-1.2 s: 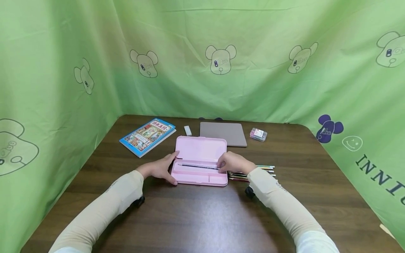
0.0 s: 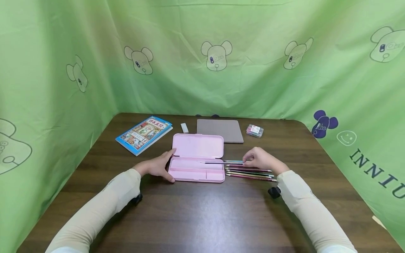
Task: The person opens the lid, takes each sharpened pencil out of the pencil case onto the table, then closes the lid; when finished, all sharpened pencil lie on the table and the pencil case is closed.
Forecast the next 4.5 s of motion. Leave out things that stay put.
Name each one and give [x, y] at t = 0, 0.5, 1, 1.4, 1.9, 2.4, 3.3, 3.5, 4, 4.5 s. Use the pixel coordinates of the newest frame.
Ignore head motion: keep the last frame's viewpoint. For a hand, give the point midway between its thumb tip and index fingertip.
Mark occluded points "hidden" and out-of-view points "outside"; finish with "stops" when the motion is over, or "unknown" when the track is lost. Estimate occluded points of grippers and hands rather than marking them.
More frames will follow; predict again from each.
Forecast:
dark blue pencil: [224, 163] [249, 170] [251, 179] [248, 194] stops
left hand: [177, 164] [177, 164] [177, 164] [178, 164] [178, 164] [178, 164] [174, 162] [175, 162] [177, 165] [187, 163]
right hand: [247, 166] [270, 175] [276, 183] [272, 178] [257, 170] [242, 159] [227, 148] [228, 152] [219, 169] [211, 169]

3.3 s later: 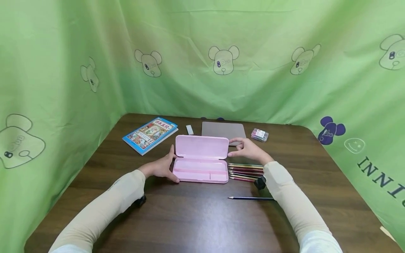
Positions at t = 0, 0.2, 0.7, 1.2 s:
left hand: [179, 162] [180, 162] [182, 166] [192, 164]
right hand: [232, 150] [232, 155] [223, 171] [215, 171]

